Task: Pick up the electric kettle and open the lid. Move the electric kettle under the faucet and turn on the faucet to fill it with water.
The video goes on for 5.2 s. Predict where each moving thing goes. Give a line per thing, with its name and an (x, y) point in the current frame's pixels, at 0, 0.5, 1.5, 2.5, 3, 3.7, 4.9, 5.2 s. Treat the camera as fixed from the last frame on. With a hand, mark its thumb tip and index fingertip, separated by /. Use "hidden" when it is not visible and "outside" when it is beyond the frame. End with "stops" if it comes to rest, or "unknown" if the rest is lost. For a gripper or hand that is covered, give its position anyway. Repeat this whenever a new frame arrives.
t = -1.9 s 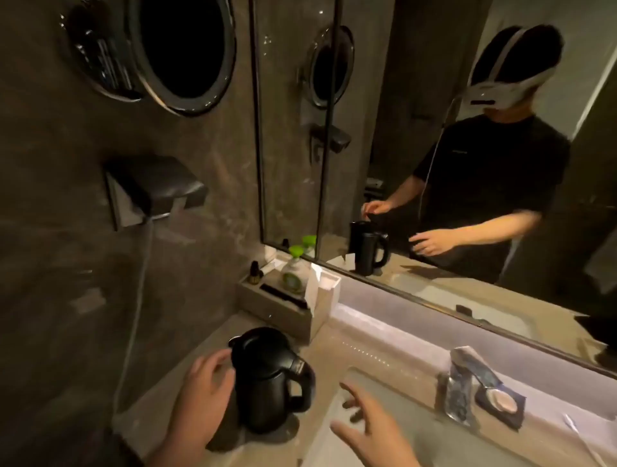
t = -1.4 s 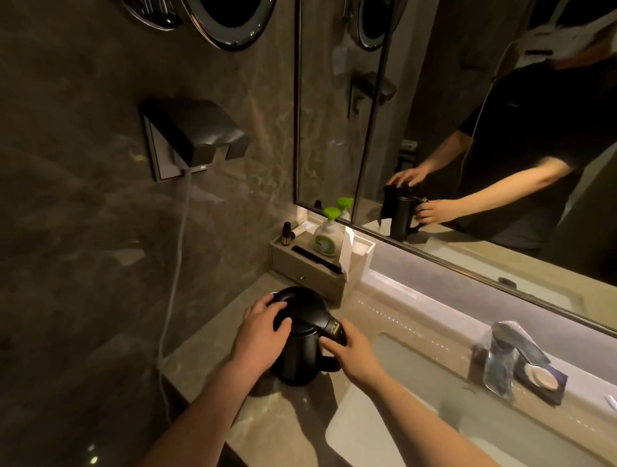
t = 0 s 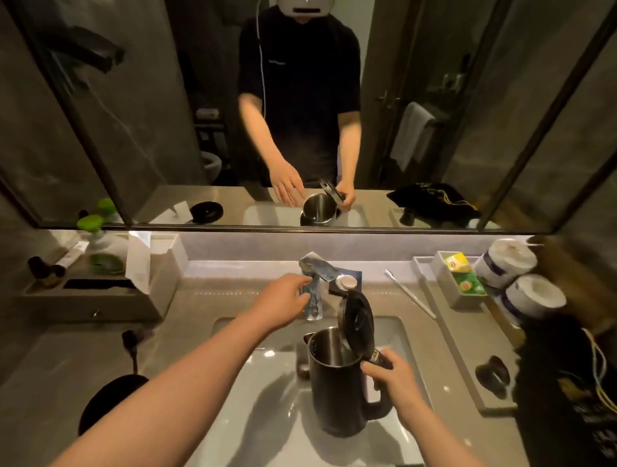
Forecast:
black electric kettle: (338, 379) (327, 359) (322, 353) stops
left hand: (308, 293)/(311, 276) (329, 281)/(327, 273) (317, 276)/(325, 263) (315, 283)/(325, 262) (315, 283)/(324, 262) (315, 284)/(324, 261) stops
right hand: (361, 369)/(367, 369) (350, 348)/(356, 346) (343, 340)/(349, 340) (343, 340)/(350, 343) (344, 341)/(349, 343) (344, 341)/(351, 346) stops

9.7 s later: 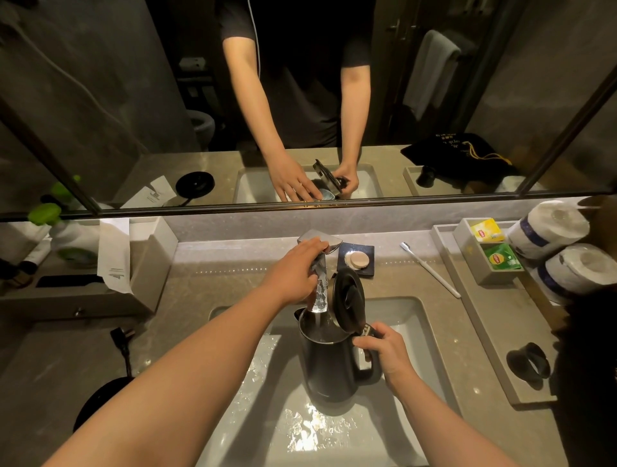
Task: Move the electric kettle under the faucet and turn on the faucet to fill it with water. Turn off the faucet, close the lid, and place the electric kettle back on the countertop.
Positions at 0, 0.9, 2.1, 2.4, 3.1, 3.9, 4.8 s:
black electric kettle: (329, 353) (329, 355) (329, 354) (329, 355) (329, 358) (358, 384) (287, 392)
left hand: (314, 273)/(325, 238) (314, 274)/(326, 239) (315, 267)/(324, 240) (312, 268)/(324, 241) (314, 263)/(328, 248) (324, 335)/(330, 314) (246, 353)/(261, 351)
right hand: (353, 343)/(363, 343) (353, 345)/(363, 344) (353, 347)/(364, 346) (353, 348)/(363, 345) (356, 351)/(369, 350) (393, 388)/(400, 373) (334, 386)/(344, 368)

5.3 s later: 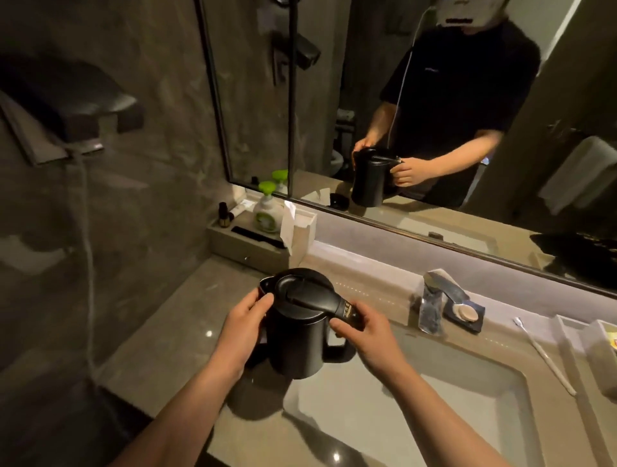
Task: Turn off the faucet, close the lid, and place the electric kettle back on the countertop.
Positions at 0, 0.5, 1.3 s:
black electric kettle: (296, 324) (240, 313) (238, 313)
left hand: (273, 297)/(280, 284) (216, 292)/(219, 279) (215, 293)/(222, 283)
right hand: (329, 322)/(334, 313) (268, 310)/(274, 304) (261, 315)/(267, 307)

